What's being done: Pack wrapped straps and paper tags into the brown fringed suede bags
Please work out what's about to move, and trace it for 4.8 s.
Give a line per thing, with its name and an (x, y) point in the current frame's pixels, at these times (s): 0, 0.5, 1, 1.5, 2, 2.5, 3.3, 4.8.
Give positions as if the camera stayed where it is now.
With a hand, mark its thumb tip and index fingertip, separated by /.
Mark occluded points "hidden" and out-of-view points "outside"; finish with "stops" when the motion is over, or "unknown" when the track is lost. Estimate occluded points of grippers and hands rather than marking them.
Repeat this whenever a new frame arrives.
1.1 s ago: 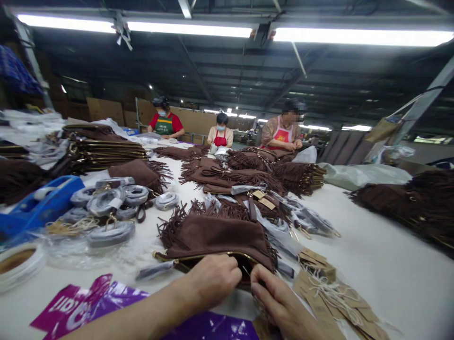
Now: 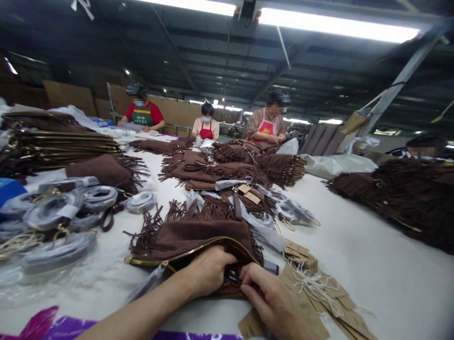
brown fringed suede bag: (199, 246) (202, 244) (203, 243) (200, 243) (197, 243) (196, 241) (184, 249) (190, 248)
coiled plastic-wrapped strap: hidden outside outside outside (248, 336) (242, 331) (231, 328) (232, 324)
brown paper tag: (251, 325) (252, 326) (252, 326) (248, 324) (245, 321) (244, 317) hidden hidden
left hand: (231, 271)/(245, 273) (222, 269)/(233, 270) (221, 266)/(232, 263) (222, 262)/(231, 256) (225, 258)/(238, 250) (227, 256)/(238, 257) (240, 286)/(240, 282) (245, 278)/(245, 276)
right hand: (248, 286)/(247, 294) (249, 292)/(249, 299) (251, 293)/(248, 296) (247, 276)/(246, 288) (249, 270)/(241, 278) (243, 265)/(236, 271) (250, 254)/(246, 261) (256, 274)/(256, 276)

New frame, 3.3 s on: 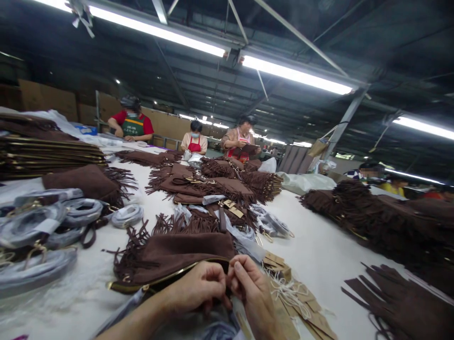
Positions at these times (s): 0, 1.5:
right hand: (234, 261)/(230, 269) (238, 280)/(239, 283)

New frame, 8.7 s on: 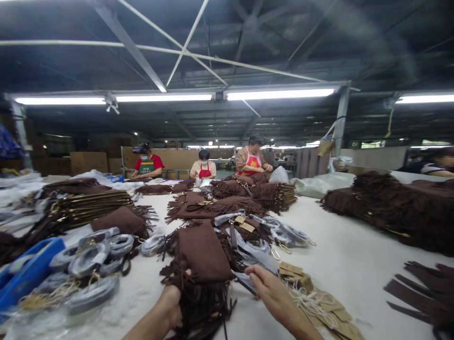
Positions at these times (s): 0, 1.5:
brown fringed suede bag: (201, 257) (169, 264)
left hand: (197, 272)/(195, 269) (154, 262)/(153, 262)
right hand: (248, 273)/(246, 279) (207, 277)/(208, 285)

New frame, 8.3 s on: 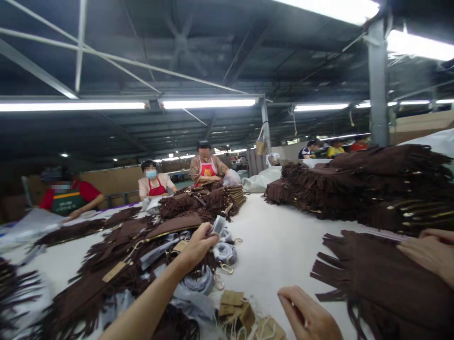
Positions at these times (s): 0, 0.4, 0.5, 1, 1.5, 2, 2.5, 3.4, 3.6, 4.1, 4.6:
brown fringed suede bag with wristlet: (170, 328) (170, 328) (170, 328) (170, 328) (170, 328) (170, 328) (170, 328) (170, 328) (170, 328) outside outside
coiled plastic-wrapped strap: (218, 228) outside outside hidden hidden hidden hidden hidden hidden hidden hidden
right hand: (280, 300)/(279, 307) outside outside unknown

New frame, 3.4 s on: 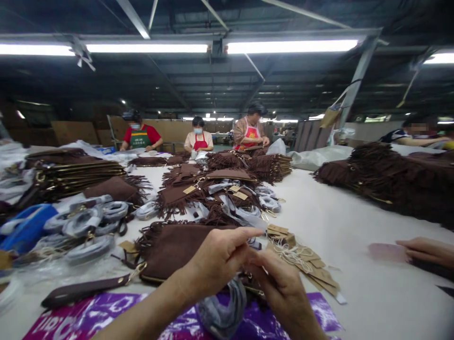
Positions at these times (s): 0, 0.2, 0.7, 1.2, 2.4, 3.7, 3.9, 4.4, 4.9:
brown fringed suede bag with wristlet: (190, 250) (190, 250) (199, 244) (186, 241) (197, 245) (192, 238) (195, 237) (190, 240) (172, 239)
coiled plastic-wrapped strap: (221, 307) (259, 305) hidden hidden hidden hidden hidden hidden hidden
left hand: (247, 252)/(258, 234) (209, 291)/(224, 252) (193, 236)/(191, 242) unknown
right hand: (254, 266)/(249, 274) (288, 267)/(283, 270) (224, 277)/(227, 286) (231, 251)/(237, 265) (231, 273)/(218, 276) (184, 242)/(182, 248) (182, 240)/(178, 249) (182, 243)/(179, 253) (185, 217)/(182, 223)

